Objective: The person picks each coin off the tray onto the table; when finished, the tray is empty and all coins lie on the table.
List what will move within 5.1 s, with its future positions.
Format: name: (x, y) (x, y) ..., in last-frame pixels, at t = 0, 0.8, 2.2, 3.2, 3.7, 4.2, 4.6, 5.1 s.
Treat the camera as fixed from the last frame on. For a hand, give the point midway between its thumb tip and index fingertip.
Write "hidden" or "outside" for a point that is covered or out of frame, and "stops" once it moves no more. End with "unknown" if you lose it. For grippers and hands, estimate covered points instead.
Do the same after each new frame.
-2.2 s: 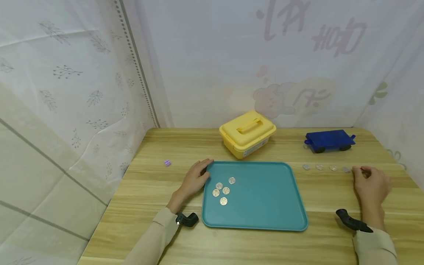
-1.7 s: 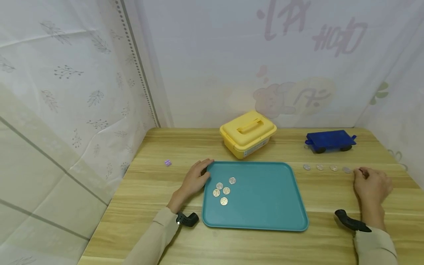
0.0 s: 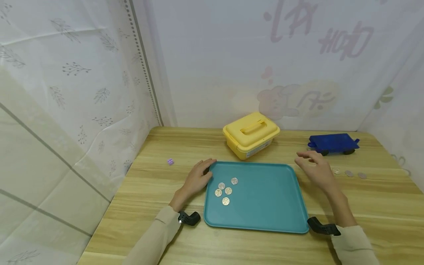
silver coin: (234, 181) (234, 181) (238, 185) (239, 190) (244, 183) (298, 177) (311, 181) (310, 181)
right hand: (293, 157) (247, 175) (234, 188) (232, 192) (239, 185) (292, 177) (305, 183) (305, 183)

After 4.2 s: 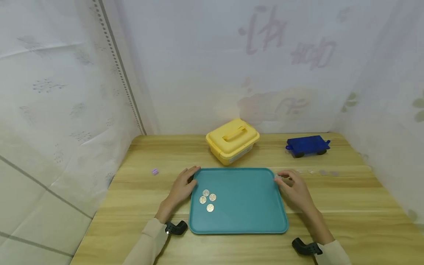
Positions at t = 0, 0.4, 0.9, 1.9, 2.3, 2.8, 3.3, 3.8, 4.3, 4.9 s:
silver coin: (277, 178) (289, 181) stops
silver coin: (213, 197) (213, 197) (213, 197) (213, 197) (213, 197) (213, 197) (212, 197) (214, 198) (214, 198) (247, 181)
right hand: (273, 178) (285, 182) (284, 182) (240, 183) (216, 193) (207, 199) (206, 199) (206, 201) (206, 203) (242, 183)

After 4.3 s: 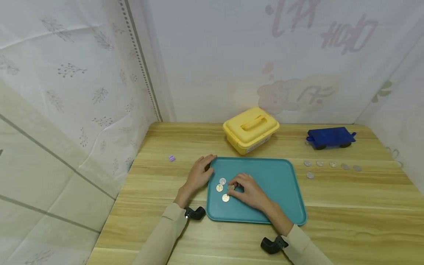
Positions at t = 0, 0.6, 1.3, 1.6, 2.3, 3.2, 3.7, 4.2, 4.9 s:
silver coin: (231, 188) (266, 173) (314, 172) (322, 174) hidden (322, 175) stops
right hand: (223, 192) (260, 174) (312, 172) (317, 174) (316, 175) (287, 176) (251, 188) (227, 196) (219, 200)

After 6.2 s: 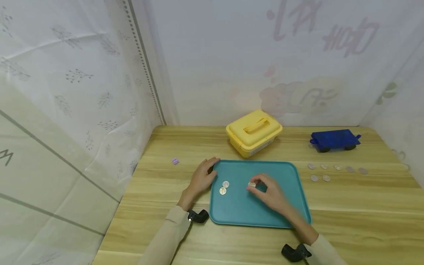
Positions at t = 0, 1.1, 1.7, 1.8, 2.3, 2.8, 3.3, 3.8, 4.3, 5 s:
silver coin: (252, 184) (339, 178) hidden hidden hidden hidden (339, 180) stops
right hand: (245, 188) (336, 180) (335, 180) (335, 179) (338, 178) (328, 176) (287, 175) (256, 181) (223, 187) (221, 187)

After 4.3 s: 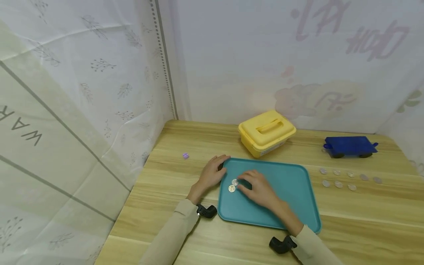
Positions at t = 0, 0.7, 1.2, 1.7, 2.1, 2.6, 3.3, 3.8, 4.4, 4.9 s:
silver coin: (235, 182) (236, 182) (238, 180) (239, 181) (254, 176) (305, 175) (365, 186) hidden hidden hidden
right hand: (233, 184) (230, 185) (232, 182) (233, 184) (249, 179) (300, 175) (364, 188) (363, 188) (366, 186) (330, 177)

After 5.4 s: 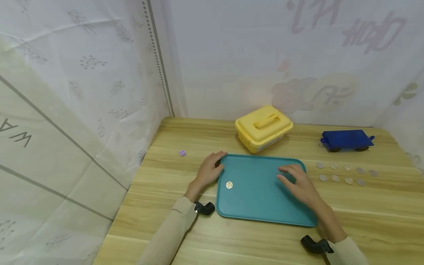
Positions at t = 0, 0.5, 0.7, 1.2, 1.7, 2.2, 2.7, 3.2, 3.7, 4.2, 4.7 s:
silver coin: (229, 185) (229, 185) (229, 185) (229, 185) (231, 184) (231, 186) (241, 182) (295, 170) (346, 178) (377, 184) hidden
right hand: (275, 174) (244, 180) (235, 183) (224, 187) (225, 187) (223, 189) (235, 185) (290, 171) (343, 177) (372, 183) (368, 183)

